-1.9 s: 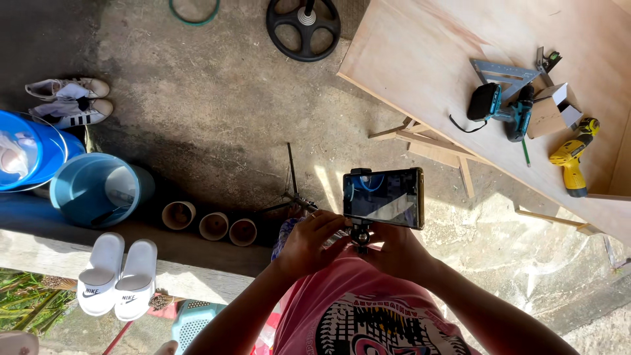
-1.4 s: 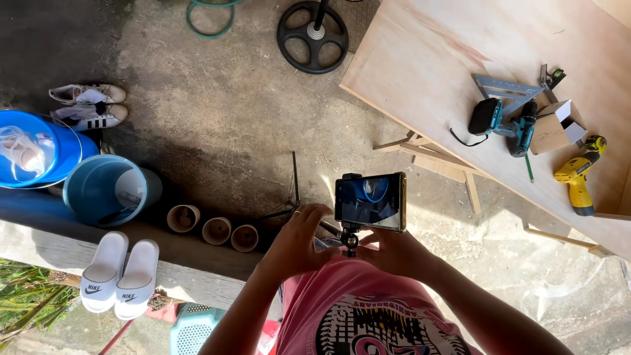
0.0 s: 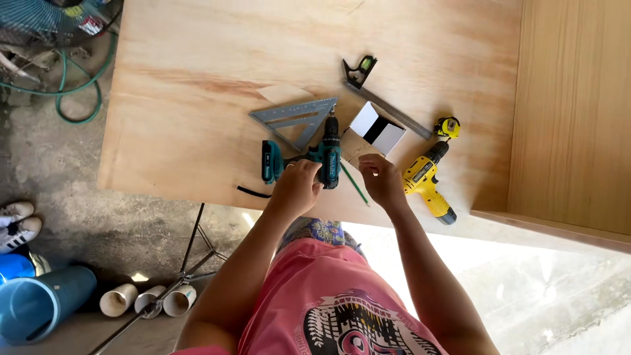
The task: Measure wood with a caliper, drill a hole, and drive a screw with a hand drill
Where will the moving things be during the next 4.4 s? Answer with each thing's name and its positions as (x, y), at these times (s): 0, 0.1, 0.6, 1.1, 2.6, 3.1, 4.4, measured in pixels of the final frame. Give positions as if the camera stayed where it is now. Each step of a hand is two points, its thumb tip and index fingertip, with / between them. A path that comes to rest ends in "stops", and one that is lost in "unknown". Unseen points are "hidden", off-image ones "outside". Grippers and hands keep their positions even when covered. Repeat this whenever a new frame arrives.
teal cordless drill: (308, 162) (312, 156) (326, 149) (530, 215) (476, 109) (479, 123) (479, 123)
combination square with black head: (365, 84) (365, 84) (365, 84) (365, 84) (357, 60) (593, 178) outside
left hand: (319, 185)/(320, 166) (314, 172)/(317, 153) (313, 168)/(320, 131) (492, 226)/(489, 192) (363, 64)/(344, 40) (630, 203)/(630, 186) outside
right hand: (362, 168)/(359, 159) (362, 172)/(357, 164) (375, 195)/(372, 186) (507, 284)/(525, 218) (460, 137)/(481, 104) outside outside

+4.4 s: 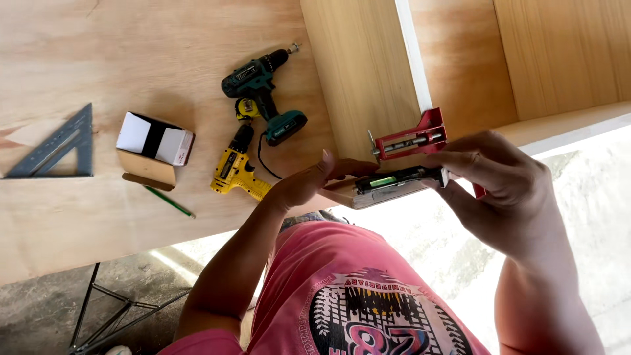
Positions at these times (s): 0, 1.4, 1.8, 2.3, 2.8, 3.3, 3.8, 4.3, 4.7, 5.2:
teal cordless drill: (261, 95) (261, 95) (261, 95) (261, 95) (261, 95) (261, 95) (261, 95) (261, 95) (250, 85) (245, 95)
combination square with black head: (399, 183) (396, 177) (401, 179) (411, 153) (401, 158) (424, 167) (391, 182) (399, 173) stops
left hand: (325, 150)/(375, 169) (336, 148)/(361, 166) (339, 154)/(359, 160) (342, 153)/(363, 168) (336, 143)/(360, 169) (339, 149)/(355, 175) (300, 161)/(317, 168) (287, 232)/(290, 233) (254, 221)/(254, 203) (227, 191)/(220, 172)
right hand: (427, 177)/(422, 155) (468, 127)/(447, 118) (484, 159)/(474, 133) (438, 168)/(422, 152) (431, 174)/(405, 147) (472, 179)/(442, 153) (456, 341)/(421, 313) (280, 243)/(269, 233) (243, 117)/(257, 93) (247, 127)/(253, 92)

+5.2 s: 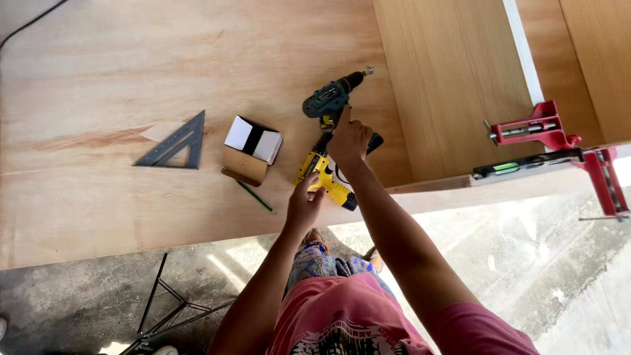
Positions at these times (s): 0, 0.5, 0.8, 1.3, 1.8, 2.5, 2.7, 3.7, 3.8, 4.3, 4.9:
teal cordless drill: (340, 110) (428, 279) (512, 265) (519, 262) (525, 267) (525, 261) (528, 261) (529, 262) (526, 261) (519, 260) (508, 254)
left hand: (323, 190)/(316, 174) (332, 218)/(328, 205) (456, 195)/(417, 163) (515, 200)/(433, 176) (529, 201)/(437, 172) (534, 203)/(446, 179) (534, 202)/(446, 176) (491, 180)/(450, 167) (487, 178)/(452, 168) (476, 178)/(455, 167) (467, 178)/(449, 160)
right hand: (339, 138)/(349, 107) (416, 293)/(418, 264) (475, 269)/(485, 261) (505, 260)/(516, 263) (518, 263)/(530, 265) (511, 261)/(524, 261) (512, 263)/(524, 263) (510, 261)/(522, 264) (507, 260)/(520, 260) (510, 254)/(513, 255) (519, 242)/(512, 248)

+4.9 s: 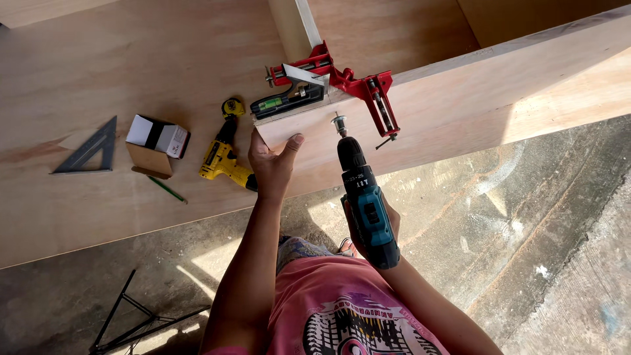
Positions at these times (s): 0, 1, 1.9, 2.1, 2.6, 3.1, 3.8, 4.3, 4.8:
teal cordless drill: (369, 209) (362, 210) (354, 191) (353, 189) (357, 192) (360, 196) (346, 253) (208, 180) (211, 127)
left hand: (300, 137)/(279, 121) (301, 32)/(299, 42) (317, 21)/(311, 23) (318, 22)/(315, 15) (316, 27)/(316, 14) (318, 20)/(305, 32) (255, 15)/outside (152, 178)/(157, 173) (162, 151)/(167, 154)
right hand: (376, 196)/(370, 202) (346, 211)/(355, 206) (347, 199)/(355, 187) (347, 199)/(354, 183) (350, 199)/(355, 190) (343, 205)/(359, 190) (335, 259)/(339, 249) (210, 194)/(205, 163) (212, 135)/(199, 114)

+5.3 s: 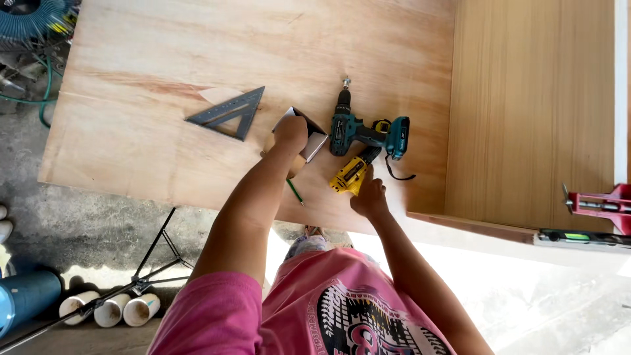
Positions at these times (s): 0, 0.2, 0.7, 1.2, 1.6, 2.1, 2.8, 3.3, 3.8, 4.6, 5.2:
yellow cordless drill: (355, 177) (356, 183) (418, 275) outside (548, 335) (550, 339) (538, 312) (542, 314) (540, 310) (531, 311) (515, 302)
small dark screw: hidden hidden (364, 198) (477, 240) (588, 282) (585, 248) (571, 223) (571, 223) (568, 222) (591, 250) (575, 243)
left hand: (299, 127)/(299, 131) (301, 125)/(299, 130) (365, 202)/(366, 190) (529, 290)/(524, 285) (610, 300)/(606, 294) (610, 279)/(608, 274) (599, 249)/(595, 245) (598, 249)/(597, 245) (592, 246)/(590, 243) outside/(630, 122) (619, 109)/(596, 97)
right hand: (354, 198)/(371, 166) (358, 210)/(371, 181) (423, 304)/(435, 265) outside (532, 351)/outside outside (559, 344)/(567, 347) (567, 345)/(575, 351) (566, 341)/(574, 347) (553, 342)/(568, 345) (541, 332)/(553, 328)

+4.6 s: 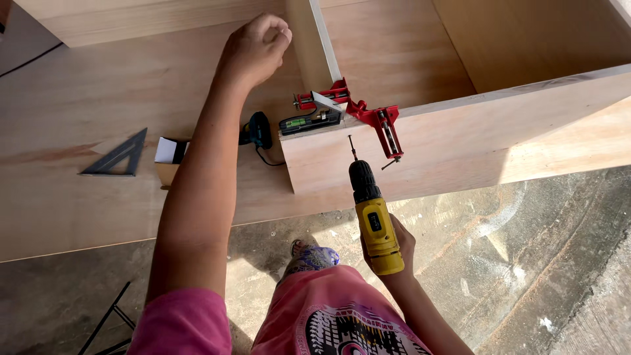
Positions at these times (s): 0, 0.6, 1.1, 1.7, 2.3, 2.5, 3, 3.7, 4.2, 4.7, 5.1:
yellow cordless drill: (375, 224) (368, 224) (367, 218) (363, 212) (362, 207) (359, 205) (367, 230) (241, 202) (223, 190) (223, 187) (226, 186)
green pencil: (186, 200) (186, 200) (186, 200) (186, 200) (186, 200) (186, 200) (186, 200) (186, 200) (177, 206) (206, 201) (183, 189)
left hand: (285, 33)/(288, 37) (329, 41)/(329, 42) (325, 42)/(326, 49) (328, 41)/(329, 39) (328, 42)/(326, 48) (326, 43)/(327, 47) (308, 29)/(307, 5) (206, 234)/(210, 240) (186, 210)/(191, 219) (197, 217)/(196, 213) (213, 194)/(212, 187)
right hand: (364, 230)/(373, 228) (359, 228)/(365, 221) (358, 227)/(363, 213) (353, 224)/(360, 209) (351, 219)/(360, 200) (353, 224)/(363, 203) (364, 233)/(368, 231) (252, 216)/(252, 199) (218, 201)/(219, 187) (222, 201)/(222, 193) (219, 184)/(217, 172)

